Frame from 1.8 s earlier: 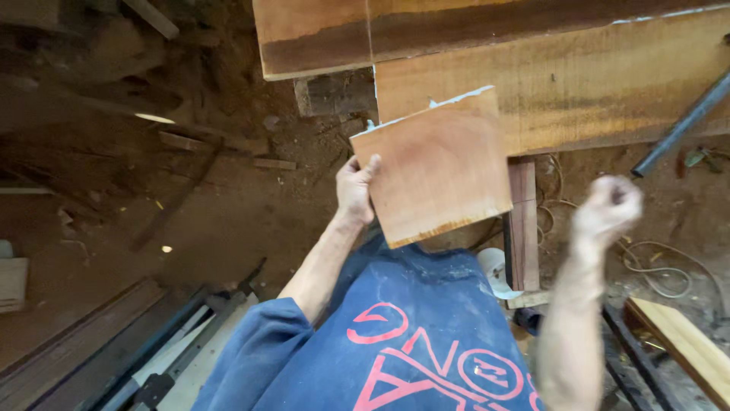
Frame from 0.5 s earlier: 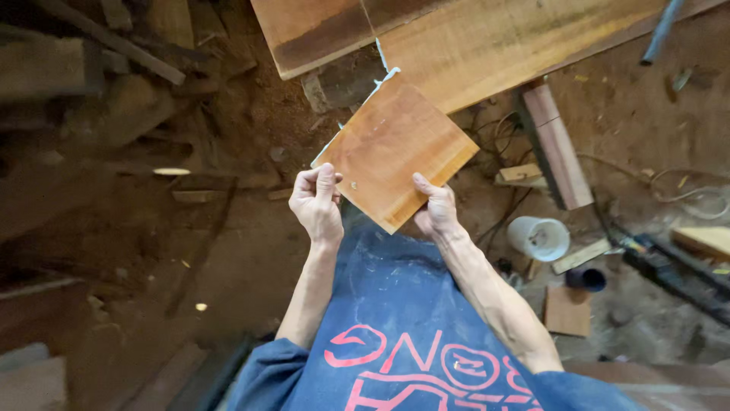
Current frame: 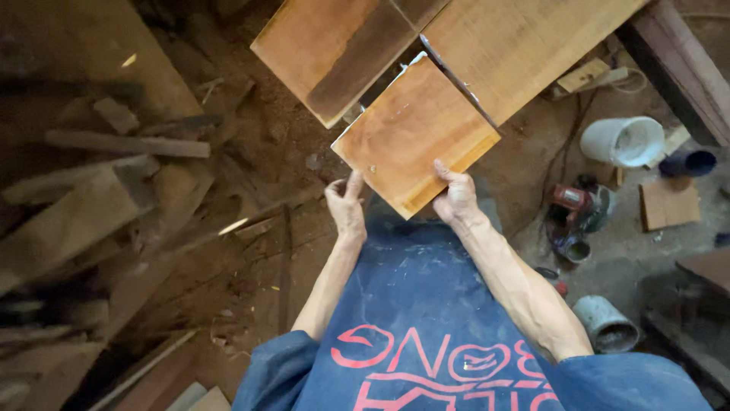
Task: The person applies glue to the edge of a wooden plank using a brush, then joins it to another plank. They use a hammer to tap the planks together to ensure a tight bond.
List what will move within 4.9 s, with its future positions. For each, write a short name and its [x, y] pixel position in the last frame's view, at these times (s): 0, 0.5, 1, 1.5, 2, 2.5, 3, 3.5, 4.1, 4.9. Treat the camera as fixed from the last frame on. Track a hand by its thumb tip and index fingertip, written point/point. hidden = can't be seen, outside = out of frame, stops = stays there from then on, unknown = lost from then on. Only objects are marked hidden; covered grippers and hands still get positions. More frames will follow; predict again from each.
small square wooden board: [416, 135] [409, 131] [411, 149] [401, 159] [400, 152] [401, 159] [401, 160] [401, 160] [396, 158] [391, 162]
metal claw hammer: outside outside outside [523, 132] [446, 199] [454, 199] [453, 200] [452, 200] [442, 253] [417, 261]
left hand: [355, 173]/[345, 177] [378, 160]/[373, 149] [392, 175]/[385, 163] [372, 190]/[366, 176] [367, 180]/[368, 171] [361, 178]/[365, 172] [362, 178]/[368, 172] [362, 178]/[365, 171] [355, 171]/[365, 168] [354, 169]/[365, 166]
right hand: [436, 162]/[434, 147] [581, 90]/[562, 87] outside [489, 145]/[502, 154] [423, 187]/[434, 193] [426, 189]/[441, 196] [427, 189]/[442, 195] [428, 188]/[441, 194] [450, 242]/[442, 243] [434, 255]/[425, 239]

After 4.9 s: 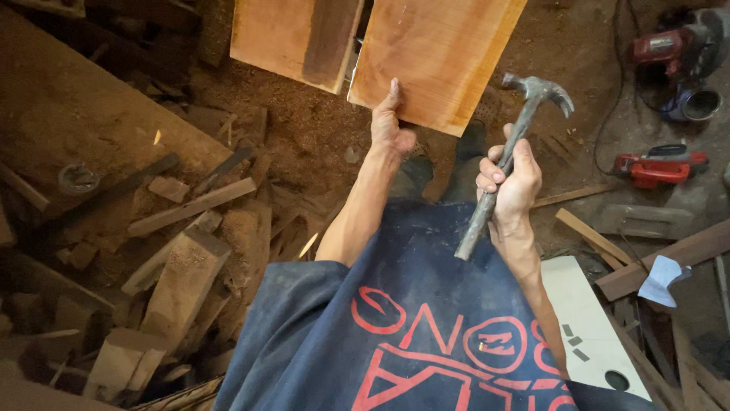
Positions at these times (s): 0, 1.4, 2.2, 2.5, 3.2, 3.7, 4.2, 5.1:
small square wooden board: [436, 55] [438, 39] [437, 32] [437, 34] [426, 36] [433, 30] stops
metal claw hammer: [509, 154] [494, 163] [527, 149] [525, 139] [538, 126] [558, 130] [553, 128] [538, 114]
right hand: [527, 144]/[509, 129] [509, 147]/[491, 137] [550, 135]/[532, 122] [545, 126]/[522, 118] [566, 117]/[544, 101] [589, 119]/[567, 103] [595, 123]/[569, 105] [568, 101]/[539, 96]

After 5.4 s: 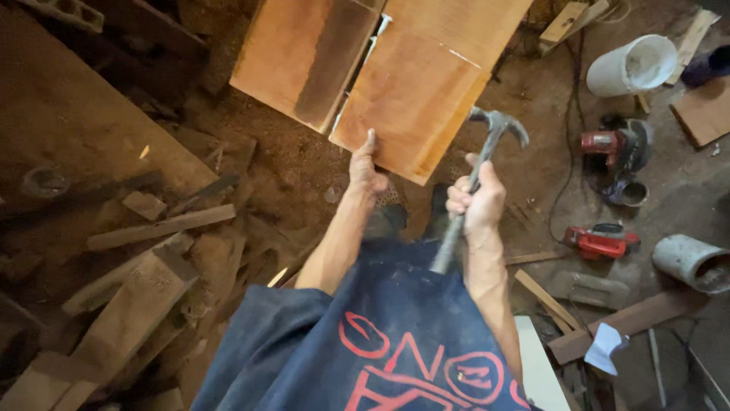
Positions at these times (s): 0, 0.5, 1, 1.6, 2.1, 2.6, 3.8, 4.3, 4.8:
small square wooden board: [409, 105] [415, 99] [407, 95] [408, 99] [405, 97] [403, 101] [412, 89] [405, 117] [401, 120]
metal claw hammer: [476, 180] [481, 181] [480, 171] [487, 172] [483, 162] [461, 177] [463, 125] [470, 127] [466, 136]
left hand: [373, 128]/[384, 126] [375, 128]/[383, 122] [372, 124]/[386, 119] [373, 125]/[383, 118] [371, 126]/[381, 119] [367, 127]/[375, 121] [382, 112]/[383, 109] [378, 130]/[378, 124] [279, 114]/[276, 130]
right hand: [500, 163]/[477, 163] [493, 167]/[474, 163] [500, 153]/[478, 151] [514, 154]/[485, 151] [503, 142]/[478, 147] [487, 153]/[463, 163] [447, 106]/[455, 103] [456, 102]/[461, 107] [445, 124]/[452, 120]

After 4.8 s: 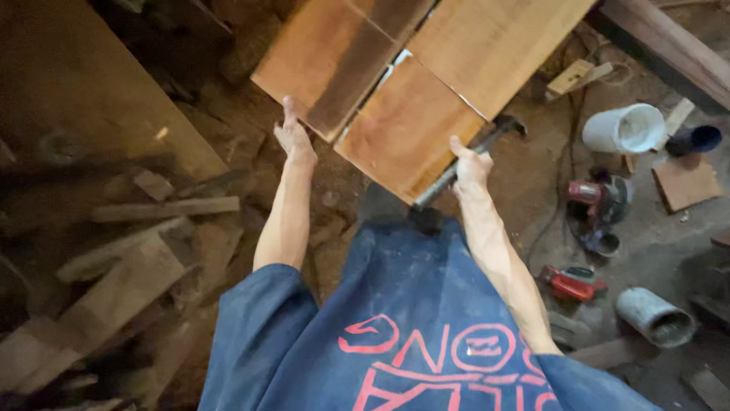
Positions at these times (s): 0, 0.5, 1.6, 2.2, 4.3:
small square wooden board: [411, 128] [412, 140] [430, 133] [430, 130] hidden
metal claw hammer: [470, 156] [468, 163] [497, 143] [520, 161] [493, 231]
left hand: [292, 98]/[286, 114] [300, 105]/[298, 102] [490, 116]/[521, 111] [498, 128]/[487, 106] unknown
right hand: [452, 140]/[459, 138] [454, 143]/[466, 147] [479, 127]/[492, 116] [529, 145]/[517, 150] [518, 215]/[520, 205]

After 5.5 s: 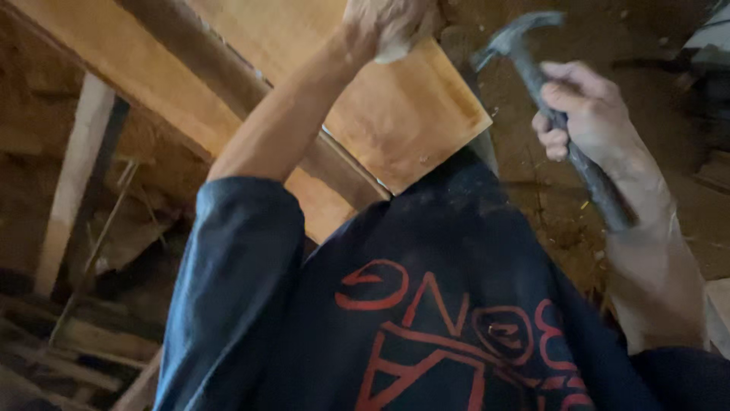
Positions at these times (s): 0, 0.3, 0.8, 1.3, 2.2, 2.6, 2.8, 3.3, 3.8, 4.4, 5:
small square wooden board: [399, 114] [392, 131] [410, 159] [385, 150] [360, 138] [371, 158] [380, 155] [370, 148] [372, 146] [381, 147] [354, 202]
metal claw hammer: [555, 108] [535, 144] [553, 149] [596, 75] outside outside outside outside outside outside outside
long panel of joined wooden planks: [228, 57] [228, 57] [228, 57] [228, 57] [228, 57] [228, 57] outside outside outside outside outside
left hand: [431, 17]/[412, 18] [412, 42]/[399, 44] [435, 72]/[422, 74] [418, 72]/[392, 80] [385, 33]/[340, 15] [385, 59]/[354, 55] [393, 58]/[365, 59] [370, 40]/[347, 41] [376, 37]/[352, 41] [375, 40]/[356, 45] [343, 96]/[304, 104]
right hand: [552, 77]/[545, 54] [526, 119]/[518, 96] [537, 119]/[540, 101] [563, 47]/[573, 46] outside outside outside outside outside outside outside

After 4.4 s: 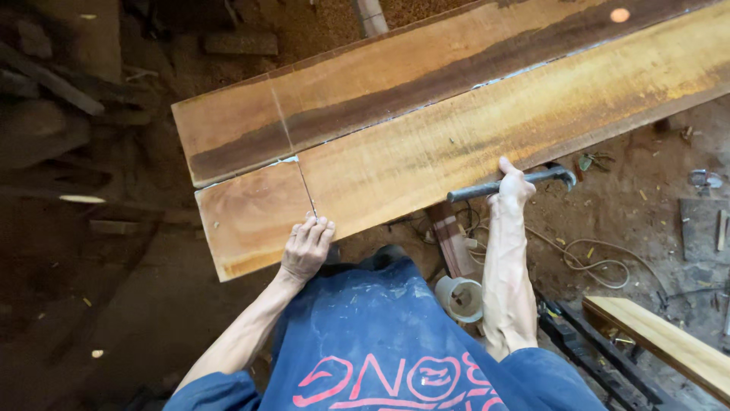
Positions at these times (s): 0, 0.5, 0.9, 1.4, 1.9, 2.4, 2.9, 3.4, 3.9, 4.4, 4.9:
small square wooden board: [255, 218] [231, 216] [144, 171] [207, 88] [199, 92] [190, 92] [192, 88] [192, 94] [196, 94] [195, 94] [199, 102]
metal claw hammer: [513, 184] [584, 138] [615, 23] outside [460, 54] [402, 22] [393, 48] [378, 46] [379, 26] [394, 44] [373, 74]
long panel of joined wooden planks: [479, 89] [507, 89] [520, 53] [494, 46] [454, 51] [442, 53] [415, 53] [411, 58] [424, 54] [422, 63] [408, 69]
left hand: [326, 234]/[328, 222] [309, 227]/[314, 205] [285, 132]/[289, 112] [298, 37]/[291, 14] [286, 27]/[287, 20] [280, 30]/[285, 21] [276, 63]/[223, 26] [288, 56]/[222, 21] [289, 61]/[218, 31] [287, 59]/[221, 34] [292, 65]/[226, 41]
right hand: [502, 157]/[505, 160] [557, 120]/[590, 117] outside outside [431, 29]/[427, 14] outside outside outside outside outside [331, 42]/outside

